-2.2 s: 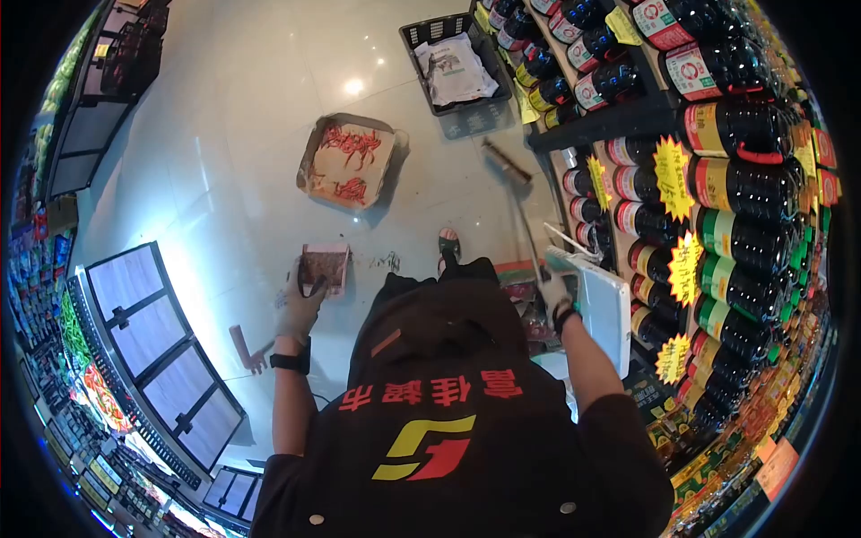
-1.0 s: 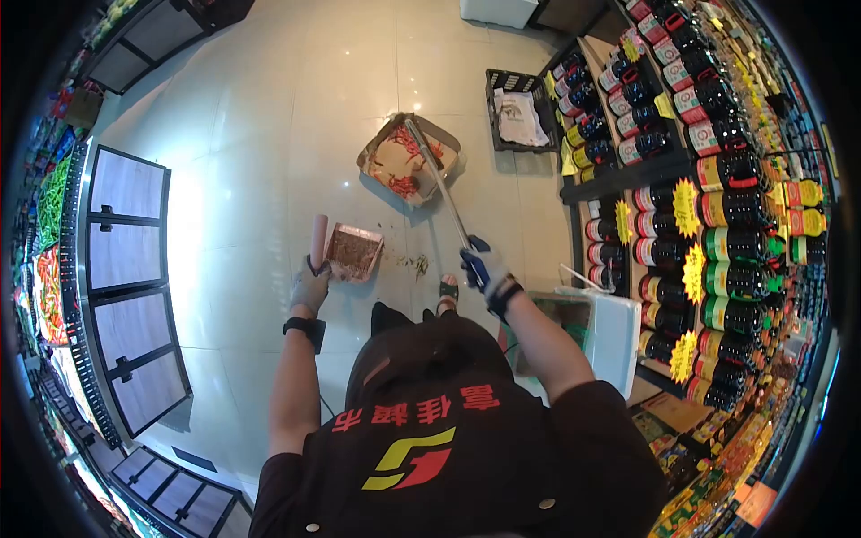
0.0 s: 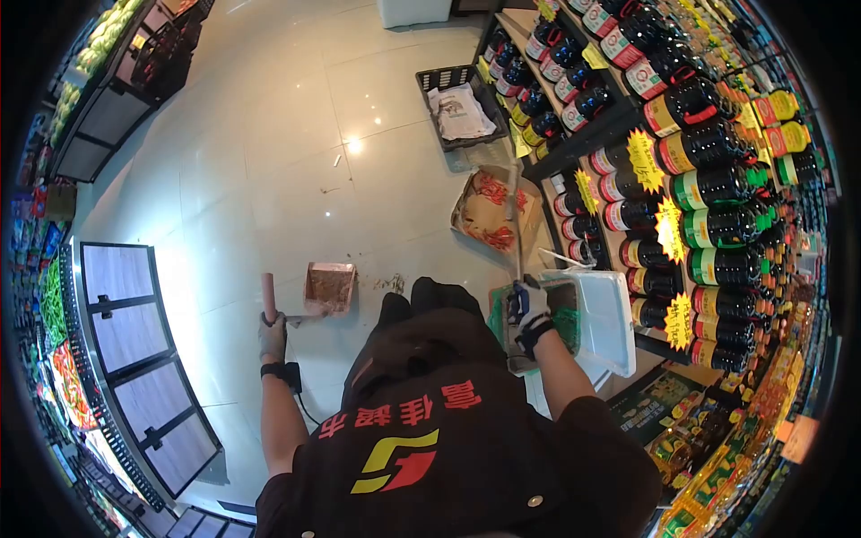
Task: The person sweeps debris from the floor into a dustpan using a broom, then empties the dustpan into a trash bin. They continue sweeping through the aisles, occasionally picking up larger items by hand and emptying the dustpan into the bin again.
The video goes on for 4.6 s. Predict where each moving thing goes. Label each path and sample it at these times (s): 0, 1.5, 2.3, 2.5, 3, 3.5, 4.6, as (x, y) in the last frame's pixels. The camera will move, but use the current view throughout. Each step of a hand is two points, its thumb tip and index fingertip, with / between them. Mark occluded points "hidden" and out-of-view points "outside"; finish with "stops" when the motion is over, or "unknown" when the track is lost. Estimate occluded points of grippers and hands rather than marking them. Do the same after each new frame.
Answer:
long-handled broom: (515, 208) (406, 224) (324, 113) (310, 156) (348, 305) (378, 323) (352, 294)
pink long-handled dustpan: (328, 289) (303, 309) (297, 263) (302, 292) (325, 379) (346, 387) (353, 357)
cardboard-lined tray of red chilies: (495, 211) (485, 182) stops
left hand: (281, 315)/(276, 315) (278, 340)/(277, 340) (296, 356)/(291, 356) (309, 382)/(300, 381) (328, 409)/(325, 409) (361, 405)/(355, 396) (347, 392)/(339, 386)
right hand: (514, 283)/(518, 281) (455, 276)/(456, 271) (352, 148)/(352, 146) (364, 204)/(361, 197) (441, 335)/(430, 317) (459, 360)/(458, 356) (436, 328)/(434, 321)

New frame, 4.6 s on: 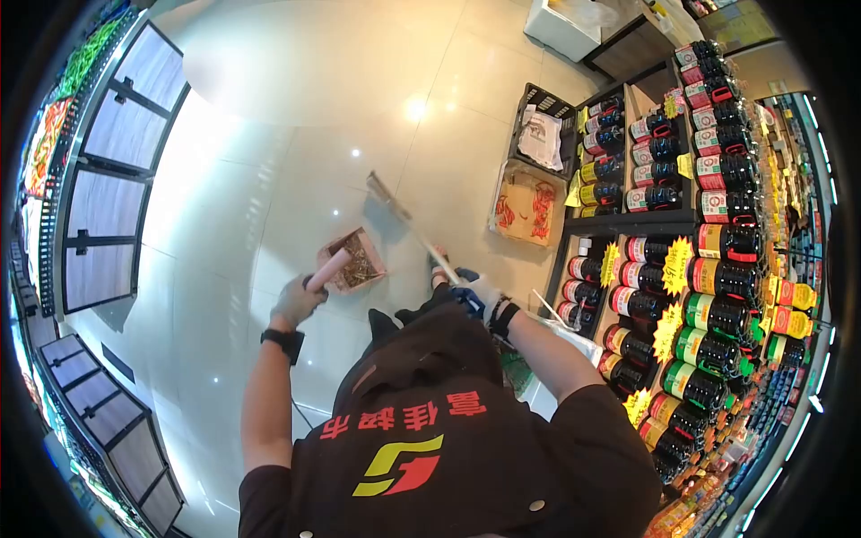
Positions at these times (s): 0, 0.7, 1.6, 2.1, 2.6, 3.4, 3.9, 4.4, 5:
long-handled broom: (394, 203) (503, 52) (416, 216) (366, 301) (477, 294) (374, 348) (323, 381) (298, 404) (396, 493)
pink long-handled dustpan: (352, 262) (379, 183) (342, 273) (343, 313) (361, 311) (276, 352) (272, 365) (278, 392) (381, 530)
left hand: (324, 294)/(317, 283) (327, 272)/(322, 260) (330, 301)/(321, 293) (331, 319)/(326, 307) (337, 325)/(329, 316) (270, 352)/(270, 336) (258, 365)/(261, 352) (271, 403)/(271, 392) (327, 524)/(323, 515)
right hand: (452, 284)/(452, 276) (517, 95)/(517, 92) (444, 306)/(443, 303) (437, 383)/(437, 368) (454, 354)/(455, 357) (355, 396)/(354, 400) (329, 457)/(333, 451) (312, 448)/(313, 448) (384, 529)/(385, 528)

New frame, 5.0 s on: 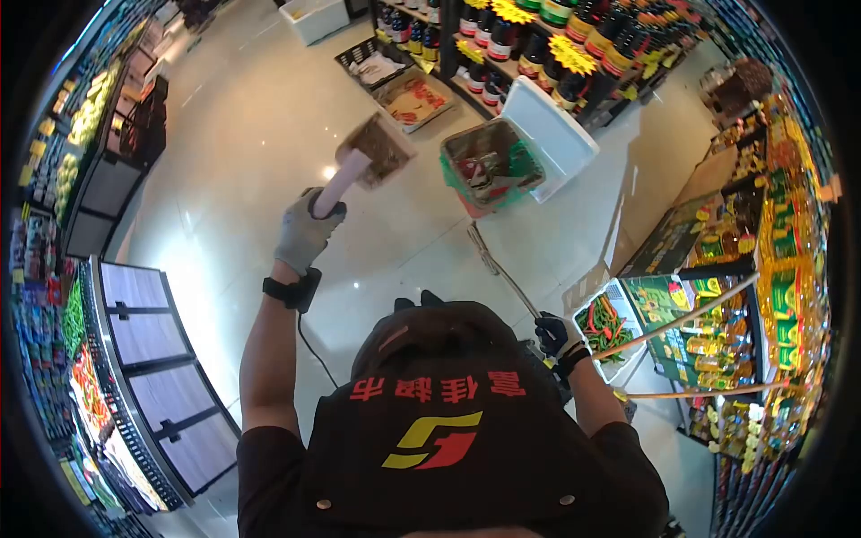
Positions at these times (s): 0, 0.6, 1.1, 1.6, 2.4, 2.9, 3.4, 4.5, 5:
long-handled broom: (488, 257) (550, 299) (578, 270) (582, 279) (559, 155) (572, 139) (575, 146) (474, 241) (425, 267)
pink long-handled dustpan: (375, 151) (524, 188) (517, 150) (505, 204) (394, 172) (429, 163) (427, 213) (330, 312) (320, 383)
left hand: (345, 210)/(336, 205) (466, 287)/(465, 283) (482, 274)/(479, 272) (434, 237)/(432, 222) (344, 194)/(342, 188) (374, 201)/(367, 194) (375, 232)/(369, 230) (306, 403)/(299, 392) (314, 422)/(309, 421)
right hand: (540, 320)/(541, 319) (553, 355)/(557, 357) (568, 333)/(569, 330) (575, 315)/(576, 318) (556, 172)/(562, 180) (581, 141)/(580, 142) (579, 157)/(581, 160) (455, 297)/(458, 297) (457, 319)/(459, 315)

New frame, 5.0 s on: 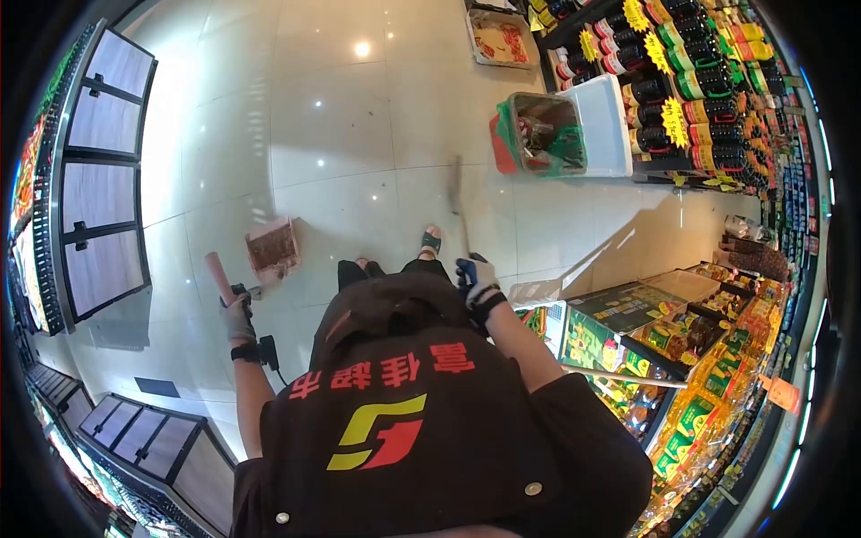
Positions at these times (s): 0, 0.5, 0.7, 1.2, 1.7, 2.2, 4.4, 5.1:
long-handled broom: (459, 191) (474, 220) (422, 173) (380, 69) (326, 34) (303, 117) outside (279, 118)
pink long-handled dustpan: (273, 249) (286, 246) (277, 245) (264, 210) (260, 196) (253, 213) (284, 12) (360, 75)
left hand: (245, 292)/(239, 287) (255, 290)/(251, 283) (260, 284)/(253, 280) (253, 278)/(248, 279) (242, 270)/(240, 275) (224, 269)/(221, 272) outside (387, 61)/(394, 68)
right hand: (459, 259)/(462, 257) (440, 225)/(434, 229) (403, 209)/(409, 215) (393, 139)/(396, 141) (375, 82)/(376, 78) (391, 149)/(386, 136) outside (318, 47)/(315, 50)

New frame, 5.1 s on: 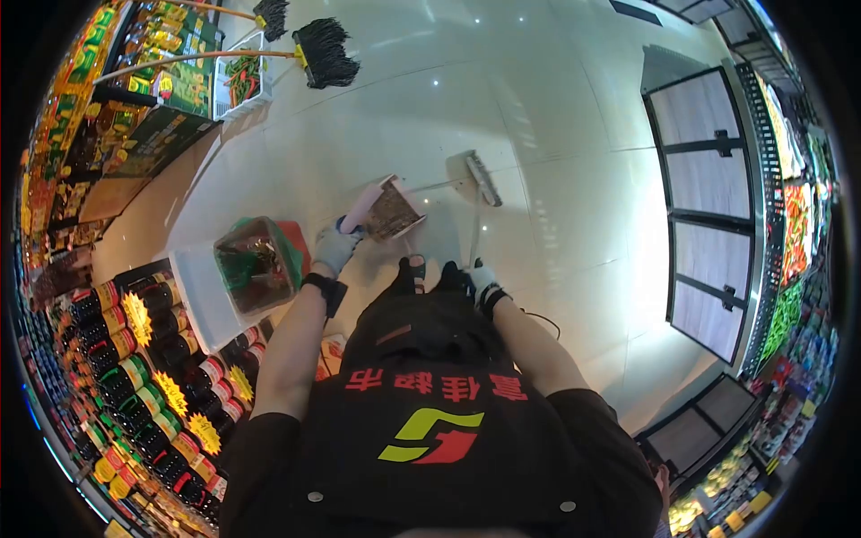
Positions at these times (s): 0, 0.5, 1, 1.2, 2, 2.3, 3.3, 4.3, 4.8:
long-handled broom: (482, 183) (442, 165) (411, 232) (428, 206) (353, 279) (385, 221) (341, 295) (519, 436) (509, 488)
pink long-handled dustpan: (389, 213) (401, 210) (402, 225) (387, 247) (327, 306) (312, 308) (307, 308) (578, 326) (638, 432)
left hand: (362, 229)/(356, 226) (380, 230)/(371, 224) (380, 235)/(371, 231) (364, 257)/(357, 252) (307, 316)/(302, 310) (295, 329)/(291, 326) (283, 318)/(279, 314) (553, 299)/(556, 294) (658, 405)/(660, 401)
right hand: (461, 270)/(465, 268) (499, 262)/(500, 248) (480, 304)/(480, 283) (493, 309)/(497, 286) (413, 354)/(416, 342) (401, 293)/(404, 291) (425, 372)/(421, 363) (493, 434)/(491, 437) (505, 479)/(505, 476)

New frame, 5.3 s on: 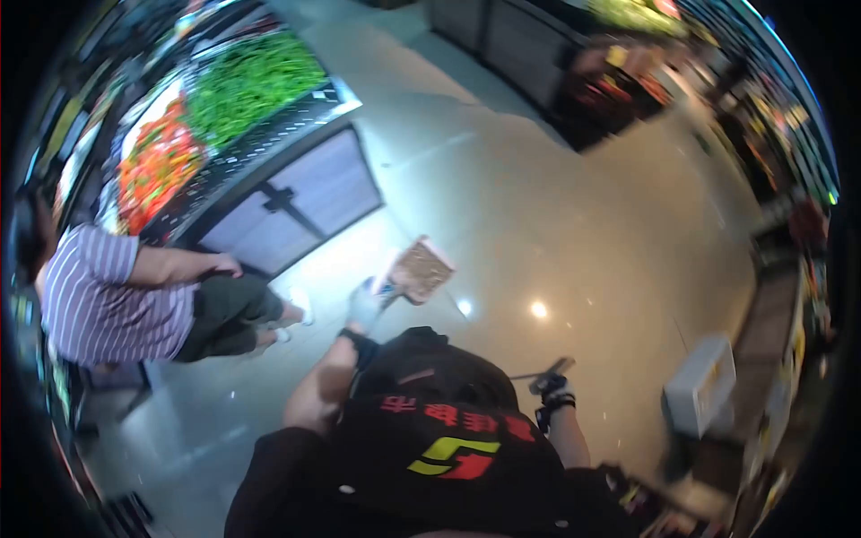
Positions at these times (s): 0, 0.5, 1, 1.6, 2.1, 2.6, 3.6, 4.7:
long-handled broom: (556, 370) (525, 184) (432, 88) (386, 66) (378, 30) (413, 17) outside (283, 2)
pink long-handled dustpan: (420, 272) (441, 137) (401, 97) (388, 61) (382, 30) (334, 1) outside outside
left hand: (392, 289)/(386, 287) (420, 153)/(413, 156) (399, 110)/(393, 115) (384, 62)/(378, 68) (366, 31)/(365, 35) (329, 6)/(327, 8) outside outside
right hand: (538, 385)/(539, 387) (511, 211)/(514, 213) (433, 104)/(433, 107) (425, 79)/(425, 80) (441, 24)/(438, 29) (426, 20)/(425, 20) outside outside

